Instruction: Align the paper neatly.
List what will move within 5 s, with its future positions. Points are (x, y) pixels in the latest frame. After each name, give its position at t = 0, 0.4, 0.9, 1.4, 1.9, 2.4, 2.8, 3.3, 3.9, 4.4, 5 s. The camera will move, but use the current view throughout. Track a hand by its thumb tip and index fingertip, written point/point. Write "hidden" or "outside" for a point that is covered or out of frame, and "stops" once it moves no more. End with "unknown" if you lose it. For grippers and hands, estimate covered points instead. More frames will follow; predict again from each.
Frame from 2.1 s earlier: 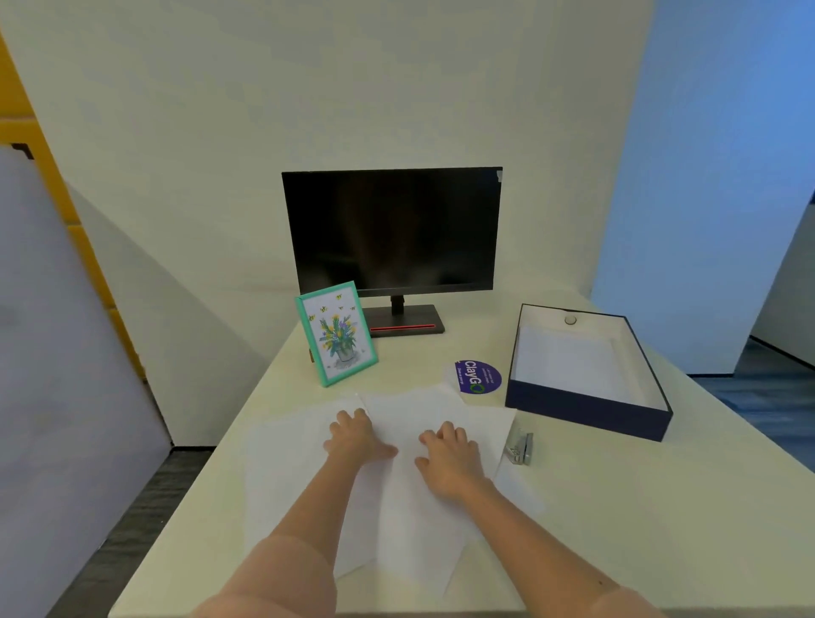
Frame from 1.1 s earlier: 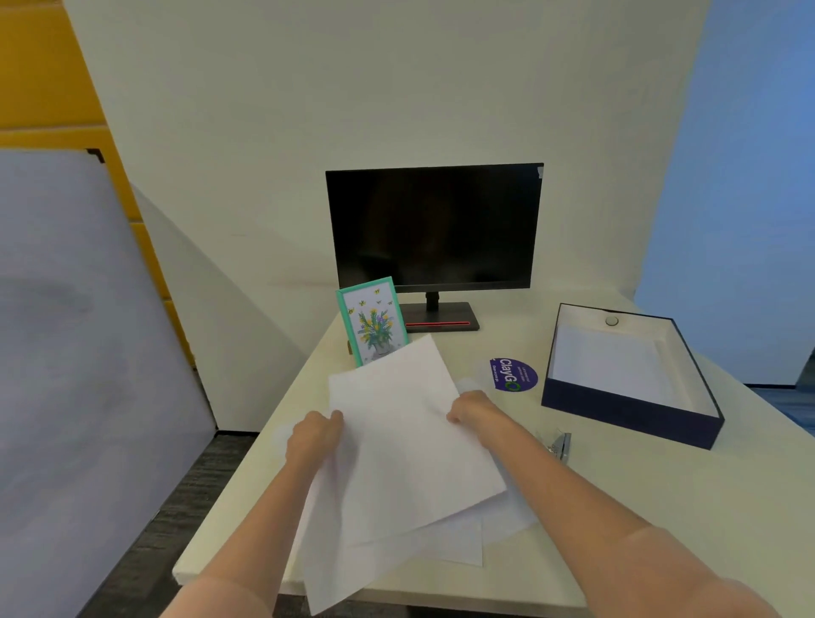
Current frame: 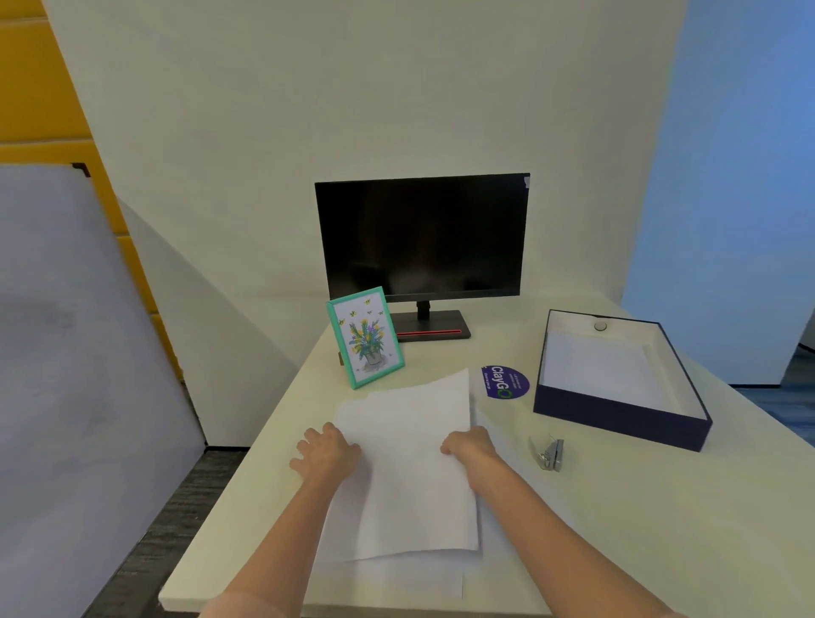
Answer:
stack of white paper sheets: (405, 482) (408, 490) (410, 489) (443, 488) (444, 489) (430, 391) (426, 379) (421, 382) (401, 372) (426, 382) (421, 390)
left hand: (352, 442)/(331, 434) (371, 458)/(333, 440) (372, 456)/(333, 438) (386, 449)/(359, 437) (392, 457)/(363, 439) (371, 352)/(348, 354) (377, 307)/(327, 271) (367, 303)/(336, 270) (393, 312)/(393, 301) (347, 352)/(340, 328) (338, 365)/(354, 325)
right hand: (448, 453)/(456, 445) (439, 443)/(461, 442) (444, 456)/(448, 451) (473, 430)/(477, 422) (476, 439)/(488, 425) (475, 375)/(473, 358) (476, 309)/(504, 263) (489, 296)/(465, 280) (465, 319)/(464, 305) (498, 358)/(516, 326) (503, 353)/(489, 316)

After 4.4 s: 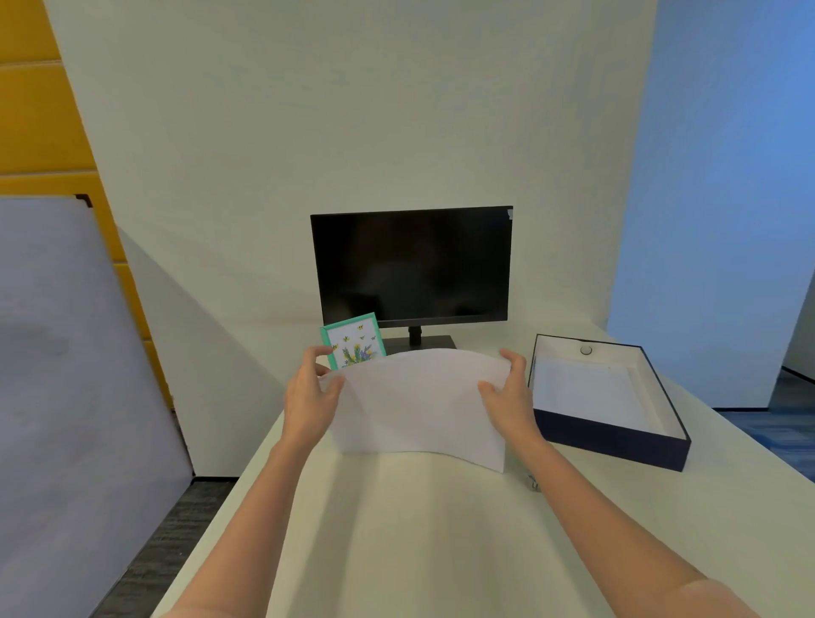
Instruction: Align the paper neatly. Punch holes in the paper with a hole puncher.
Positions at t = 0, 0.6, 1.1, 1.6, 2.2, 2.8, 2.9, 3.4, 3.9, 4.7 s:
stack of white paper sheets: (415, 404) (412, 412) (409, 413) (428, 392) (410, 407) (412, 403) (417, 429) (424, 512) (426, 523) (431, 518)
left hand: (340, 376)/(334, 353) (332, 388)/(347, 350) (335, 394)/(323, 368) (397, 288)/(383, 278) (352, 336)/(337, 295) (345, 319)/(357, 282) (350, 338)/(364, 307) (362, 442)/(379, 416) (364, 444)/(344, 421) (360, 450)/(358, 431)
right hand: (484, 381)/(501, 350) (490, 376)/(476, 340) (497, 377)/(483, 352) (450, 326)/(444, 313) (471, 341)/(494, 292) (475, 314)/(456, 279) (473, 338)/(455, 308) (466, 438)/(447, 413) (470, 451)/(449, 417) (517, 472)/(548, 451)

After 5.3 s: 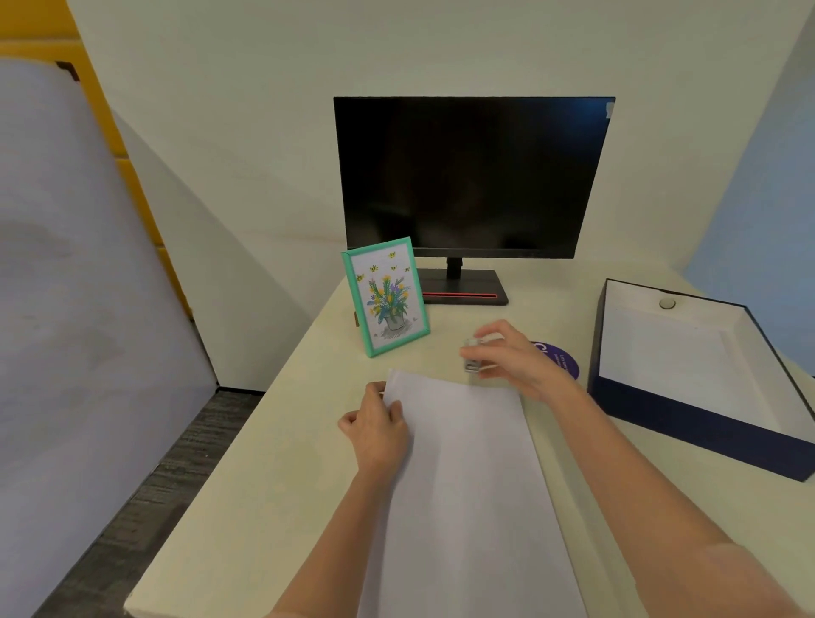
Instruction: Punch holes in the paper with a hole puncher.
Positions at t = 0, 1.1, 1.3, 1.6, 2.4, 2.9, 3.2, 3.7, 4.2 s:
small metal hole puncher: (474, 359) (402, 370) (401, 370) (407, 369) (408, 374) (406, 374) (407, 374) (449, 378) (454, 380)
right hand: (459, 355)/(469, 338) (404, 378)/(396, 358) (404, 379)/(397, 360) (408, 377)/(401, 361) (403, 374)/(407, 361) (402, 376)/(406, 367) (399, 372)/(404, 363) (442, 380)/(441, 367) (446, 382)/(445, 372)

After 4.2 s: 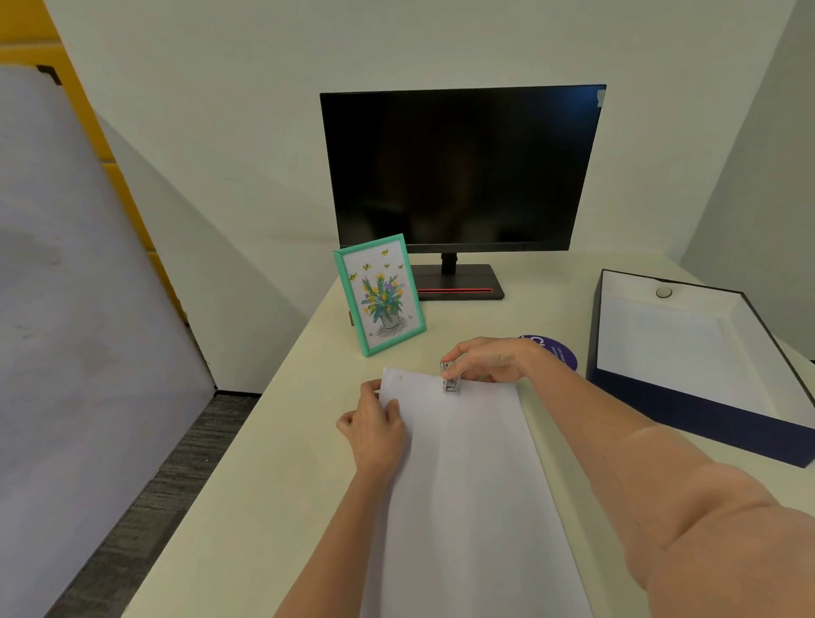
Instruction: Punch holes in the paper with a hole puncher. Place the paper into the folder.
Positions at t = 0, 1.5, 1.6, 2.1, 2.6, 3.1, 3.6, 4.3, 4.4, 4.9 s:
stack of white paper sheets: (465, 491) (463, 490) (463, 490) (461, 490) (461, 491) (462, 492) (461, 488) (461, 471) (462, 461) (484, 361)
small metal hole puncher: (451, 377) (452, 376) (452, 376) (501, 379) (499, 381) (500, 379) (497, 379) (551, 409) (559, 413) (602, 438)
left hand: (383, 403)/(381, 388) (400, 403)/(383, 376) (399, 403)/(383, 377) (398, 404)/(382, 382) (400, 404)/(384, 383) (399, 403)/(384, 383) (399, 404)/(385, 384) (399, 395)/(391, 380) (410, 384)/(395, 364) (412, 262)/(395, 230)
right hand: (443, 379)/(441, 368) (447, 379)/(444, 365) (447, 379)/(445, 364) (486, 374)/(487, 366) (486, 376)/(489, 367) (488, 379)/(492, 367) (482, 374)/(491, 368) (557, 421)/(585, 409) (556, 429)/(585, 418) (567, 316)/(555, 296)

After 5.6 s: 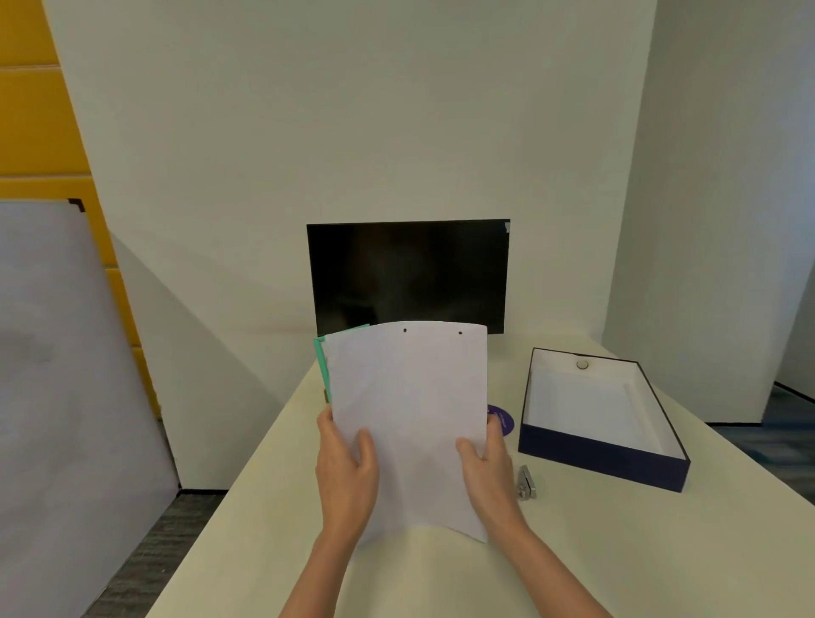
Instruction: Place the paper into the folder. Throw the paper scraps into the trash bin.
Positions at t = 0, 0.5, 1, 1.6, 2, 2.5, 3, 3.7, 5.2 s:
stack of white paper sheets: (413, 431) (482, 392) (591, 391) (577, 405) stops
left hand: (362, 430)/(344, 407) (432, 429)/(413, 378) (541, 391)/(550, 384) (541, 397)/(537, 395) (422, 427)/(405, 416) (376, 457)/(355, 435) (353, 446)/(345, 430) (378, 433)/(368, 420) (358, 463)/(355, 442)
right hand: (462, 443)/(461, 417) (550, 447)/(541, 423) (644, 406)/(649, 389) (614, 411)/(615, 396) (479, 429)/(475, 413) (432, 436)/(448, 417) (420, 415)/(422, 404) (450, 425)/(443, 410) (414, 463)/(413, 433)

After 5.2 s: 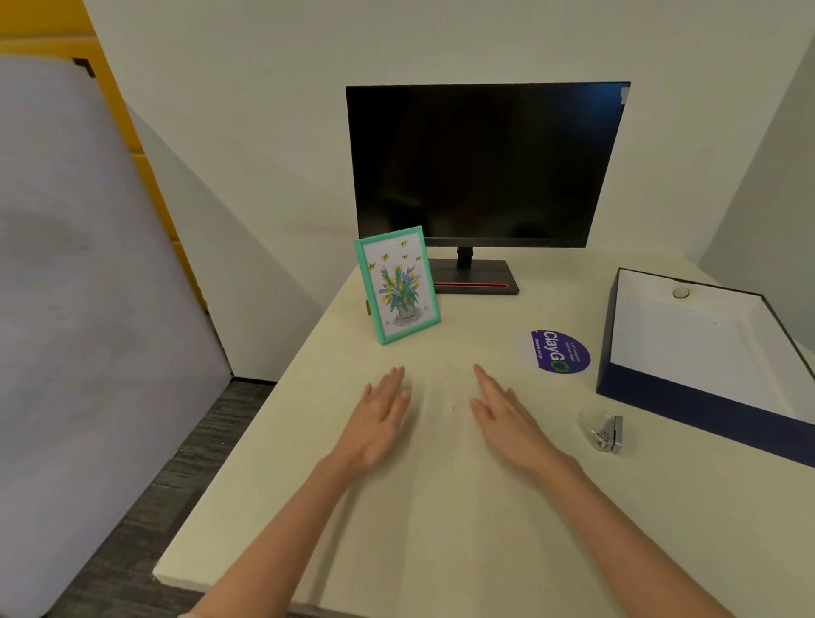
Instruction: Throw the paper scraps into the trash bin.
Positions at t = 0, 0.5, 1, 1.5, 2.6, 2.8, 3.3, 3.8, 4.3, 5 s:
tiny white paper scraps: (452, 408) (452, 408) (452, 408) (452, 408) (433, 400) (434, 400) (448, 398) (449, 400) hidden hidden
left hand: (406, 392)/(404, 366) (381, 388)/(380, 370) (384, 388)/(381, 372) (384, 390)/(382, 371) (393, 406)/(395, 389) (413, 408)/(409, 400) (433, 404)/(428, 388) (436, 402)/(435, 399) (424, 389)/(422, 400) (749, 400)/(748, 405)
right hand: (473, 398)/(473, 363) (452, 404)/(435, 386) (452, 415)/(454, 383) (457, 405)/(463, 373) (436, 401)/(440, 403) (440, 394)/(442, 399) (458, 384)/(458, 384) (458, 382)/(458, 383) (465, 372)/(463, 375) (794, 414)/(782, 423)

